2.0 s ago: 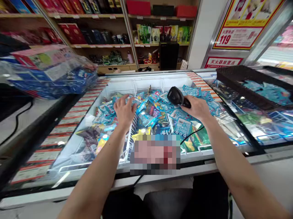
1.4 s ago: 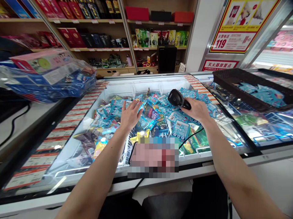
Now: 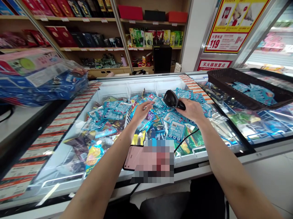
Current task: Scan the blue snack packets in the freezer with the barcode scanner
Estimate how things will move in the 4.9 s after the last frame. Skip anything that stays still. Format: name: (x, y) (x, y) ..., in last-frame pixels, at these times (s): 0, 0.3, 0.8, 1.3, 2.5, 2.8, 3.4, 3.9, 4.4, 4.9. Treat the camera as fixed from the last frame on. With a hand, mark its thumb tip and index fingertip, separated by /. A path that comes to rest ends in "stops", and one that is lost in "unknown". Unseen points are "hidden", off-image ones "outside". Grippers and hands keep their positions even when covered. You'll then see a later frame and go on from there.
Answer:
black barcode scanner: (173, 100) (173, 100) (170, 103) (167, 106) (165, 108) (165, 108) (164, 108) (164, 108) (164, 108) (173, 98)
blue snack packet: (157, 105) (150, 102) (146, 101) (147, 100) (147, 100) (147, 100) (147, 100) (146, 100) (145, 99) (123, 103)
left hand: (153, 105)/(154, 103) (149, 103)/(146, 101) (144, 104)/(140, 97) (143, 103)/(142, 96) (142, 103)/(141, 98) (142, 103)/(141, 98) (142, 103)/(142, 98) (141, 102)/(140, 98) (140, 102)/(139, 98) (121, 103)/(118, 98)
right hand: (177, 108)/(179, 101) (177, 108)/(179, 101) (175, 110)/(176, 103) (173, 114)/(173, 105) (172, 115)/(171, 106) (172, 115)/(172, 107) (172, 115)/(171, 107) (172, 115)/(170, 108) (172, 115)/(170, 107) (177, 107)/(179, 97)

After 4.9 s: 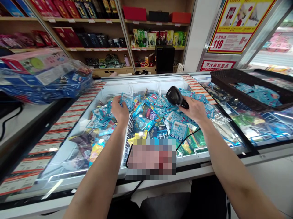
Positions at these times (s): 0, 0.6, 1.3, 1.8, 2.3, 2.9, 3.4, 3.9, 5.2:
black barcode scanner: (176, 97) (178, 96) (174, 101) (169, 103) (167, 106) (171, 105) stops
blue snack packet: (160, 105) (160, 105) (160, 105) (157, 107) (152, 103) (152, 100) (153, 101) (153, 101) (133, 101)
left hand: (125, 102)/(122, 97) (139, 106)/(140, 108) (155, 106)/(154, 104) (156, 107)/(153, 104) (155, 105)/(153, 106) (144, 100)/(143, 100) (146, 101)/(145, 99) (147, 101)/(145, 100) (123, 100)/(124, 97)
right hand: (180, 106)/(182, 97) (181, 105)/(183, 96) (176, 109)/(179, 99) (174, 111)/(172, 101) (173, 113)/(171, 104) (178, 112)/(176, 103) stops

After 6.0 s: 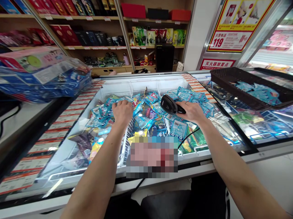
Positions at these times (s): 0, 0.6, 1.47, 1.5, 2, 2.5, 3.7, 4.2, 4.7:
blue snack packet: (123, 105) (118, 109) stops
blue snack packet: (158, 109) (157, 108) (153, 105) (153, 105) (152, 104) (151, 103) (142, 102) (137, 108) (136, 109)
left hand: (133, 107)/(133, 106) (156, 111)/(154, 110) (152, 111)/(146, 98) (152, 111)/(146, 98) (150, 109)/(149, 99) (148, 108)/(149, 99) (139, 107)/(136, 97) (144, 108)/(148, 107) (157, 110)/(153, 109)

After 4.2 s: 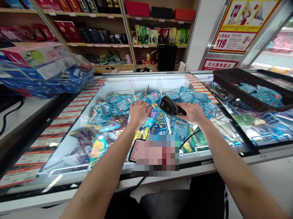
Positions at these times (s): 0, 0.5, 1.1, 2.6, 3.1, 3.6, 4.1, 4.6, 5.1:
black barcode scanner: (171, 107) (176, 100) (176, 100) (172, 105) (169, 108) (169, 109) stops
blue snack packet: (181, 128) (181, 128) (179, 128) (151, 102) (151, 102) (150, 101) (149, 100) (148, 99) (145, 102)
left hand: (147, 106)/(150, 106) (160, 109)/(155, 108) (176, 131)/(165, 124) (149, 102)/(147, 99) (149, 103)/(147, 100) unknown
right hand: (178, 114)/(176, 105) (181, 108)/(182, 99) (180, 108)/(182, 99) (178, 112)/(177, 104) (176, 114)/(175, 106) (176, 115)/(175, 107) stops

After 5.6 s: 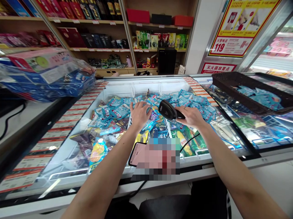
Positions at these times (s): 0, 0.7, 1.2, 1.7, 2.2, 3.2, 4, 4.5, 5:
black barcode scanner: (169, 111) (172, 107) (177, 92) (179, 96) (176, 101) (175, 101) (174, 102) (174, 102) (171, 106)
blue snack packet: (143, 108) (134, 109) (134, 106) (134, 106) (134, 106) (134, 106) (134, 106) hidden hidden
blue snack packet: hidden hidden hidden (161, 104) (161, 104) (160, 107) (159, 106) (155, 103) (151, 97)
left hand: (151, 109)/(151, 107) (139, 109)/(145, 107) (141, 109)/(144, 105) (153, 110)/(155, 103) (158, 113)/(160, 107) (159, 115)/(158, 107) (160, 110)/(158, 104) (152, 104)/(154, 102) (148, 103)/(144, 95)
right hand: (177, 118)/(175, 109) (178, 115)/(176, 103) (180, 103)/(182, 93) (183, 106)/(184, 97) (179, 109)/(180, 100) (180, 110)/(180, 101) (179, 110)/(179, 101) (179, 111)/(179, 101) (177, 114)/(175, 105)

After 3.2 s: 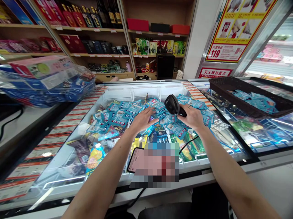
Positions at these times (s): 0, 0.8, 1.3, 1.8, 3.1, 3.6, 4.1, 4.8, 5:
black barcode scanner: (174, 106) (173, 107) (173, 107) (170, 110) (168, 112) stops
blue snack packet: (159, 111) (158, 111) (155, 108) (150, 102) (150, 101) (136, 107) stops
left hand: (158, 120)/(157, 112) (159, 115)/(157, 108) (152, 109)/(154, 106) (147, 108)/(144, 100) (146, 108)/(143, 102) (132, 107)/(129, 102) (141, 112)/(144, 113) (153, 117)/(154, 112) (151, 115)/(153, 113)
right hand: (178, 114)/(179, 106) (178, 115)/(178, 106) (178, 115)/(177, 106) (176, 119)/(174, 110) (174, 121)/(173, 112) stops

